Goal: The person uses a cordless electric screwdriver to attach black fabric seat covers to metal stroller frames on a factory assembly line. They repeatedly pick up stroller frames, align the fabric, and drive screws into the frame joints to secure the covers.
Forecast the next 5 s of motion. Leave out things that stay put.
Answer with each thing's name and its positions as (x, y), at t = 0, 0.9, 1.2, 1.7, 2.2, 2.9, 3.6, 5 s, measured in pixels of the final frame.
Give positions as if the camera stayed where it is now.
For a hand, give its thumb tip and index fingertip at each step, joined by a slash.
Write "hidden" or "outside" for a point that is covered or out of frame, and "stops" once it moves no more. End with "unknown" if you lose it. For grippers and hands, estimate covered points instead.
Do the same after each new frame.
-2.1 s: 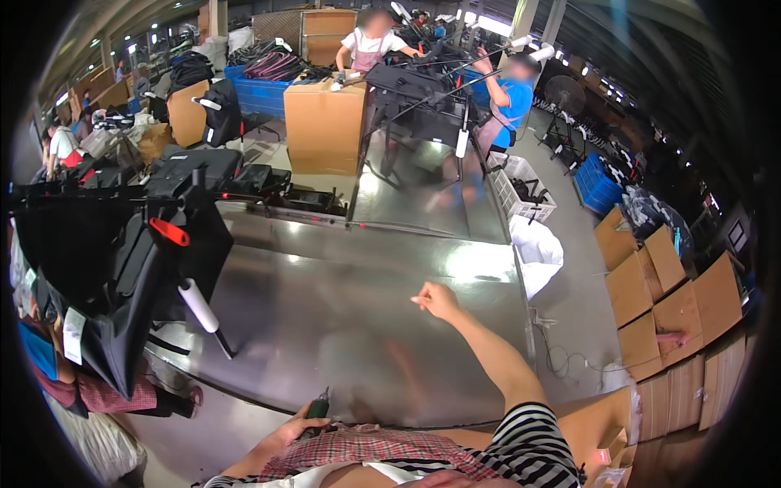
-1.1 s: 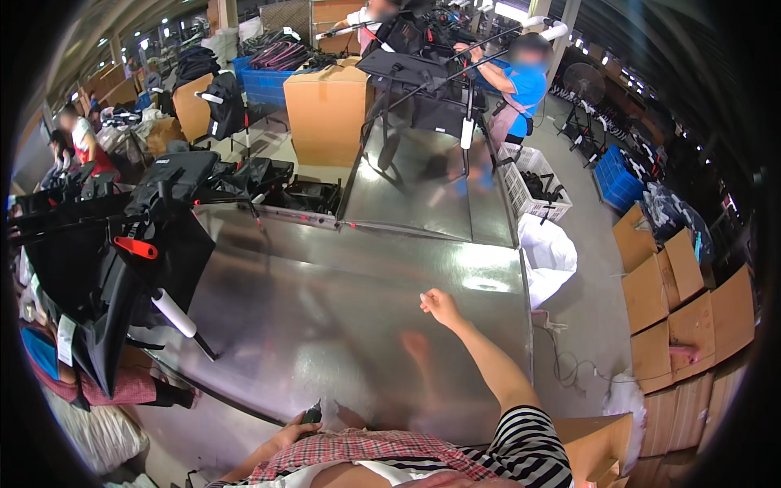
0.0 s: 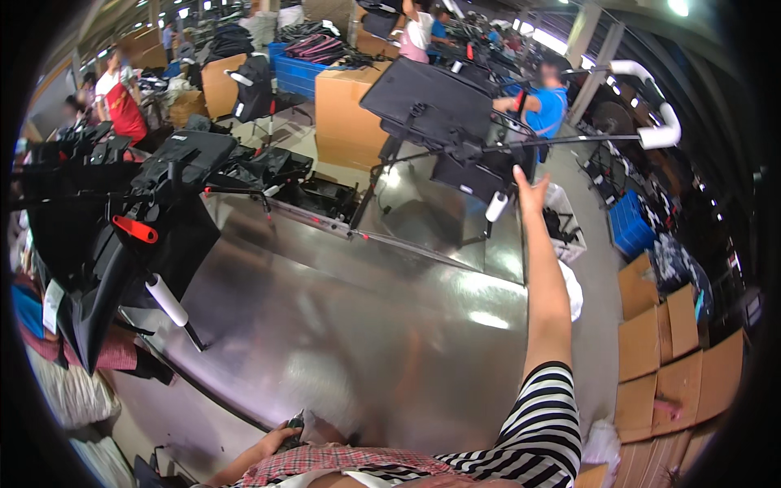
green electric screwdriver: (292, 428) (293, 438) (300, 433) (294, 433) (271, 467) outside outside (245, 470)
black stroller frame with fabric seat: (458, 134) (462, 145) (455, 147) (446, 290) (470, 368) (446, 375) stops
left hand: (298, 430)/(299, 424) (304, 438)/(301, 436) (308, 432)/(307, 431) (302, 433)/(308, 426) (280, 473)/(288, 462) outside/(302, 485) outside (251, 472)/(254, 458)
right hand: (515, 168)/(547, 173) (528, 151)/(531, 163) (511, 165)/(505, 177) (425, 307)/(434, 307) (406, 430)/(420, 414) outside outside (382, 435)/(385, 435)

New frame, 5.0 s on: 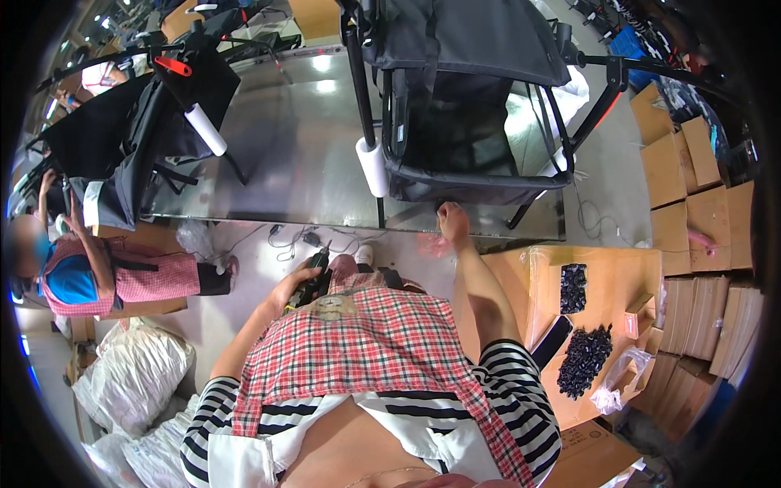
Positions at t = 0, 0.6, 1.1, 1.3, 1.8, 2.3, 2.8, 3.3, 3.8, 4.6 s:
green electric screwdriver: (310, 276) (334, 279) (313, 255) (305, 242) (268, 175) (257, 124) (325, 81) (307, 88) (292, 94) (200, 190)
black stroller frame with fabric seat: (464, 85) (464, 85) (464, 85) (464, 85) (461, 55) (480, 67) (469, 51) (484, 63) outside (501, 142)
screw with black plastic clip: hidden (419, 189) (397, 173) (390, 164) (324, 89) (303, 53) (369, 2) (337, 6) (283, 2) (157, 56)
left hand: (316, 268)/(318, 261) (332, 337)/(359, 226) (304, 307)/(344, 205) (283, 285)/(343, 200) (240, 229)/(296, 133) (225, 170)/(281, 94) (294, 102)/(360, 55) (291, 112)/(332, 56) (280, 109)/(308, 54) (185, 233)/(203, 133)
right hand: (438, 212)/(441, 211) (428, 181)/(421, 180) (403, 163)/(402, 168) (390, 156)/(395, 159) (437, 7)/(440, 6) outside (331, 212)/(328, 173) outside outside (500, 164)/(527, 116)

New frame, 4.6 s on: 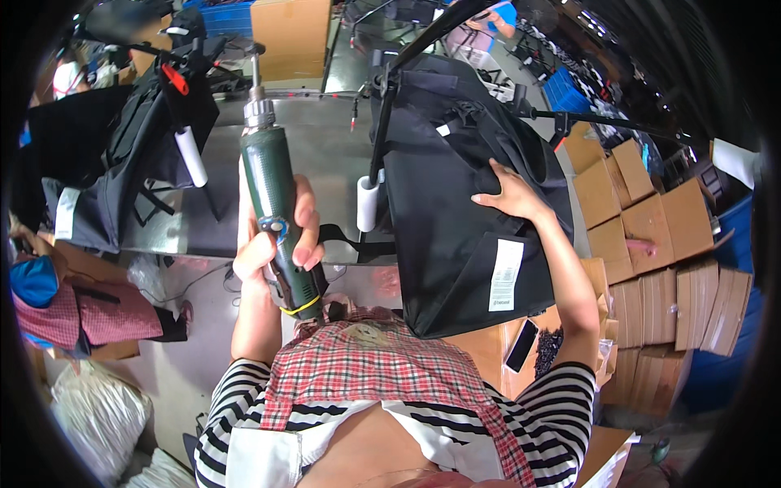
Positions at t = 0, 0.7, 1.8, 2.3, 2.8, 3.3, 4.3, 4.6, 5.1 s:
green electric screwdriver: (275, 201) (289, 178) (360, 181) (385, 187) (399, 183) (372, 195) (344, 198) (347, 198) (352, 198)
black stroller frame with fabric seat: (464, 183) (472, 158) (472, 151) (477, 157) (482, 160) (475, 161) (468, 156) (468, 156) (471, 162)
screw with black plastic clip: (256, 49) (281, 47) (433, 33) (477, 39) (496, 28) (452, 29) (395, 32) (394, 35) (405, 39)
left hand: (266, 242)/(268, 147) (288, 215)/(288, 132) (379, 277)/(368, 113) (406, 291)/(396, 115) (425, 288)/(412, 104) (395, 296)/(377, 113) (372, 289)/(351, 124) stops
right hand: (478, 199)/(495, 160) (517, 30)/(513, 5) (486, 20)/outside (501, 37)/outside (508, 35)/outside (486, 39)/outside (527, 17)/outside (538, 15)/outside (463, 38)/outside

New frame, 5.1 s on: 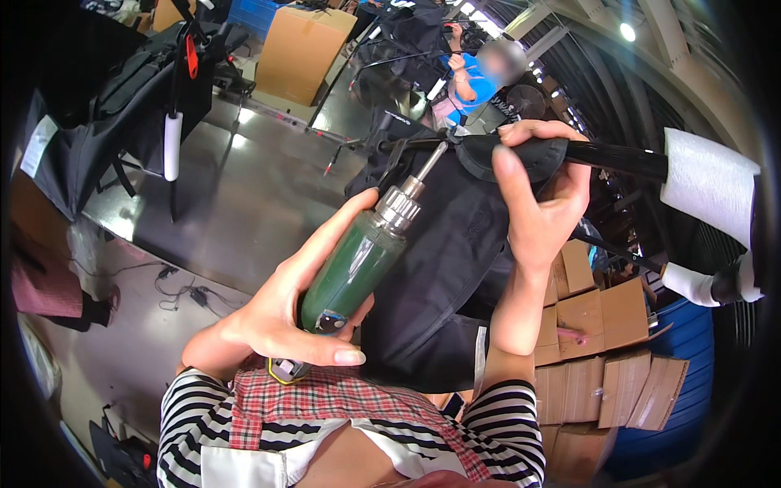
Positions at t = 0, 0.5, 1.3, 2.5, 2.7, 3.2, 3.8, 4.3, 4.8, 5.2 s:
green electric screwdriver: (351, 271) (372, 273) (403, 276) (378, 320) (381, 317) (398, 326) (405, 340) (397, 333) (379, 289) (294, 219)
black stroller frame with fabric seat: (445, 250) (450, 250) (452, 248) (420, 255) (420, 255) (420, 255) (420, 255) (420, 255) (420, 255) (426, 248)
screw with black plastic clip: (449, 138) (487, 157) (519, 154) hidden hidden hidden hidden hidden hidden hidden
screw with black plastic clip: hidden hidden hidden hidden hidden hidden (516, 275) (505, 278) (506, 191) (415, 56)
left hand: (362, 362)/(367, 200) (377, 366)/(394, 204) (413, 359)/(429, 198) (334, 373)/(411, 275) (337, 374)/(406, 291) (390, 384)/(406, 266) (389, 414)/(435, 289) (379, 409)/(426, 283) (351, 378)/(404, 217) (269, 293)/(331, 147)
right hand: (495, 153)/(533, 125) (523, 150)/(538, 118) (518, 159)/(532, 120) (478, 366)/(481, 365) (463, 368)/(466, 367) (463, 365)/(464, 366) (525, 268)/(516, 268) (517, 269)/(503, 270) (497, 298)/(487, 286) (381, 254)/(383, 234)

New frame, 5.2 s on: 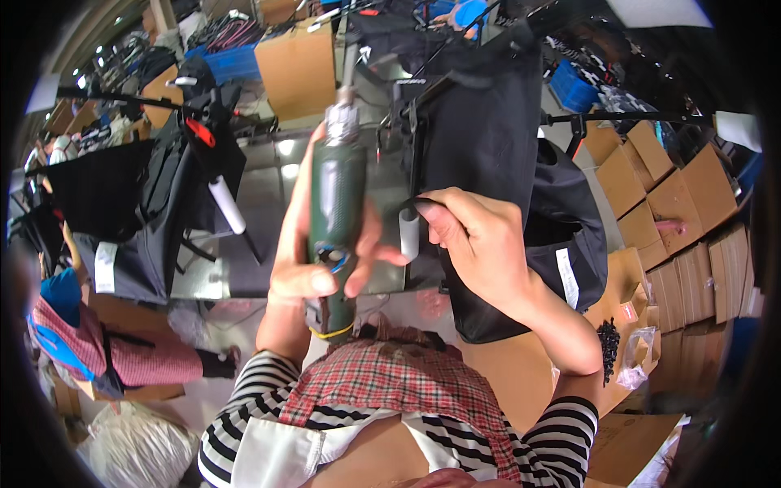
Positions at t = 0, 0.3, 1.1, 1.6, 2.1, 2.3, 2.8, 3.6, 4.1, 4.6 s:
green electric screwdriver: (336, 213) (333, 211) (397, 194) (408, 217) (407, 167) (412, 149) (405, 151) (433, 224) (420, 233) (399, 305)
black stroller frame with fabric seat: (494, 189) (506, 185) (487, 181) (484, 201) (485, 202) (485, 192) (478, 186) (482, 186) (483, 181) (451, 201)
screw with black plastic clip: (355, 39) (350, 65) (399, 51) (403, 63) (390, 31) (396, 16) (388, 21) (451, 116) hidden hidden
left hand: (332, 278)/(344, 144) (326, 260)/(332, 147) (424, 224)/(373, 128) (428, 239)/(386, 151) (440, 187)/(366, 101) (451, 168)/(368, 83) (449, 179)/(370, 92) (460, 258)/(425, 170) (430, 266)/(417, 183) (456, 311)/(464, 281)
right hand: (431, 211)/(424, 193) (431, 146)/(445, 156) (467, 95)/(457, 71) (472, 134)/(470, 109) (466, 136)/(469, 130) (466, 132)/(467, 123) (453, 117)/(446, 94) (463, 115)/(448, 96) (475, 132)/(469, 94) (604, 200)/(582, 200)

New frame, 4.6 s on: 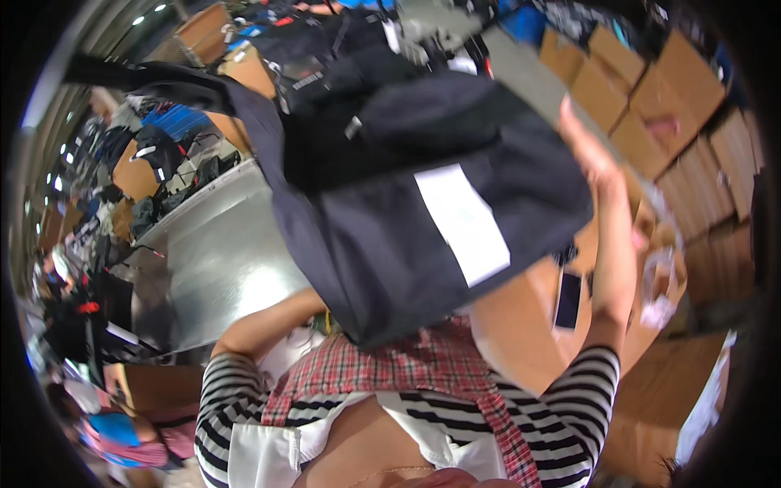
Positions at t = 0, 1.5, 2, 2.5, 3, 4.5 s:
green electric screwdriver: (323, 320) (398, 170) (401, 175) (404, 173) (405, 186) (293, 336)
black stroller frame with fabric seat: (397, 171) (412, 118) (440, 110) (437, 94) (465, 87) (137, 265)
left hand: (392, 312)/(407, 267) (399, 177)/(412, 109) (410, 181)/(428, 110) (414, 185)/(431, 114) (420, 198)/(439, 131) (299, 329)/(298, 317)
right hand: (560, 103)/(535, 115) (689, 250)/(681, 241) (624, 147)/(618, 144) (473, 108)/(480, 102) (494, 107)/(518, 103) (243, 215)/(238, 210)

